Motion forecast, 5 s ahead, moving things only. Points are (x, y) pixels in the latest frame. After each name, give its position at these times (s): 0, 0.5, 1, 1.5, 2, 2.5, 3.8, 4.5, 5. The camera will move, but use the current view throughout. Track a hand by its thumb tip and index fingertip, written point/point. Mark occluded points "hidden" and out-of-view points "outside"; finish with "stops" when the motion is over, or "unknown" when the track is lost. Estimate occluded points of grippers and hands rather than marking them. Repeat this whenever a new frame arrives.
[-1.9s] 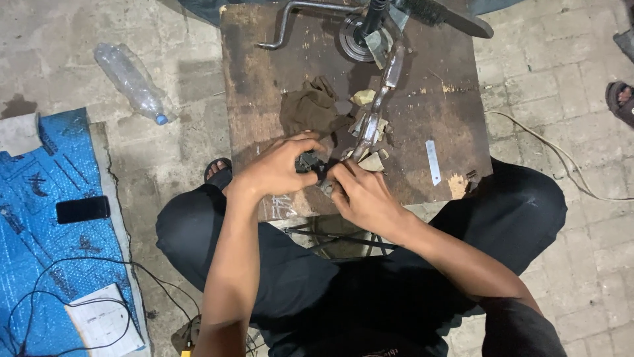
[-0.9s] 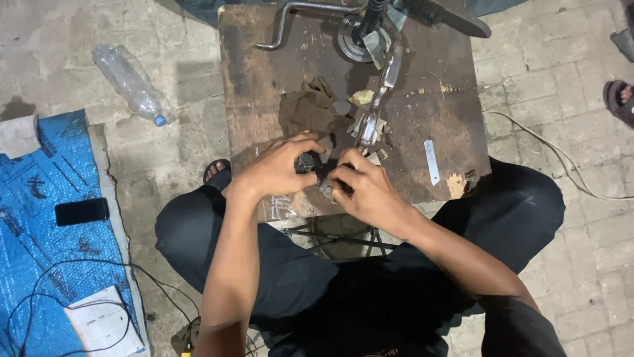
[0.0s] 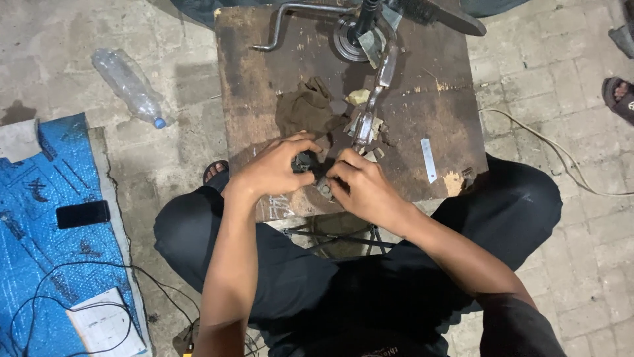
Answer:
right hand: (334, 183)/(331, 179) (336, 185)/(334, 179) (338, 187)/(334, 181) (334, 183)/(333, 177) (336, 186)/(333, 180) (332, 182)/(327, 169) (339, 186)/(337, 178) (342, 188)/(338, 186) (341, 195)/(341, 188)

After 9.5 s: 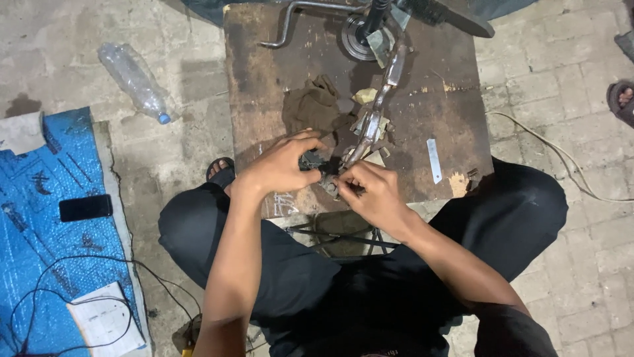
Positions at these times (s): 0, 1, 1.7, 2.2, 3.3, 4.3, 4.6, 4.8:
brown cloth rag: (311, 105) (311, 105) (311, 105) (311, 105) (311, 107) (344, 139) (347, 148) (347, 143)
small piece of sandpaper: (337, 178) (336, 177) (335, 179) (335, 179) (344, 170) (358, 165) (366, 166) (358, 166)
left hand: (318, 174)/(322, 148) (317, 176)/(322, 148) (318, 175)/(324, 149) (317, 174)/(322, 148) (303, 147)/(293, 132) (343, 171)/(345, 166) (340, 163)/(343, 154) (346, 169)/(343, 164)
right hand: (340, 179)/(343, 182) (342, 176)/(344, 181) (341, 178)/(343, 181) (341, 180)/(344, 182) (352, 168)/(353, 167) (360, 167)/(368, 165) (364, 168)/(373, 165) (356, 171)/(364, 167)

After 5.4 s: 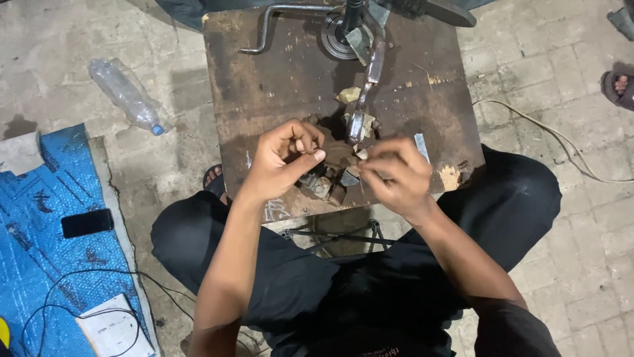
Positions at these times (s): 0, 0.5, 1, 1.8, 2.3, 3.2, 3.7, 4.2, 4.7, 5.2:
brown cloth rag: (333, 147) (341, 150) (337, 143) (293, 107) stops
small piece of sandpaper: (361, 156) (354, 163) (369, 139) (349, 160) (345, 167) (343, 166) (341, 165) (347, 161) (349, 152) (340, 164)
left hand: (321, 154)/(310, 152) (333, 163)/(326, 165) (319, 153)/(314, 159) (316, 170)/(323, 155) (334, 197)/(327, 166) (337, 194)/(324, 171) stops
right hand: (360, 158)/(363, 165) (356, 168)/(356, 170) (368, 141)/(374, 142) (354, 162)/(352, 156) (349, 168)/(348, 166) (345, 164)/(348, 164) (348, 166)/(348, 164) (352, 156)/(351, 160) (356, 152)/(358, 149) (344, 163)/(347, 160)

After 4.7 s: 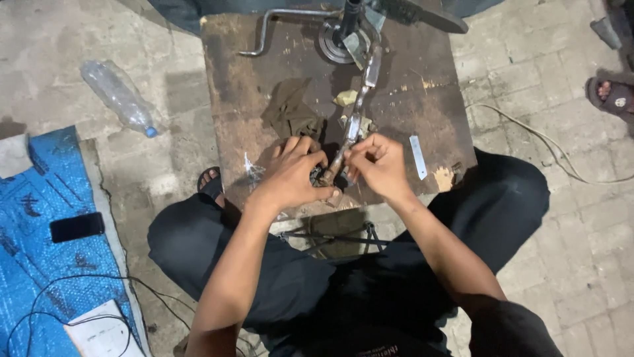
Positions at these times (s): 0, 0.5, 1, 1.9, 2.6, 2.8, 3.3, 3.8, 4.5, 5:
small piece of sandpaper: (345, 154) (336, 166) (342, 156) (343, 160) (337, 167) (338, 163) (342, 158) (342, 163) (333, 167) (338, 161)
right hand: (352, 154)/(353, 151) (340, 165)/(343, 162) (344, 160)/(347, 159) (348, 161)/(349, 157) (342, 168)/(342, 164) (343, 164)/(345, 160) (346, 161)/(349, 156) (347, 163)/(340, 159) (343, 172)/(335, 171) (349, 166)/(340, 164)

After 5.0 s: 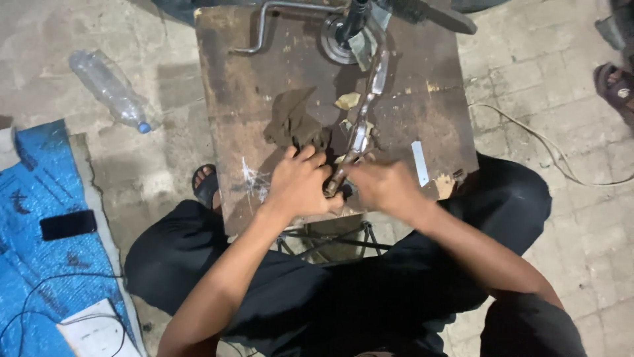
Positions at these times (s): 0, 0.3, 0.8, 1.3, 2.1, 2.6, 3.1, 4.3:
small piece of sandpaper: (340, 169) (343, 166) (347, 161) (346, 161) (345, 162) hidden hidden (360, 156)
right hand: (351, 174)/(342, 171) (351, 174)/(342, 174) (360, 164)/(348, 164) (358, 163)/(348, 161) (357, 164)/(347, 162) (356, 170)/(345, 167) (356, 170)/(347, 169) (368, 157)/(358, 154)

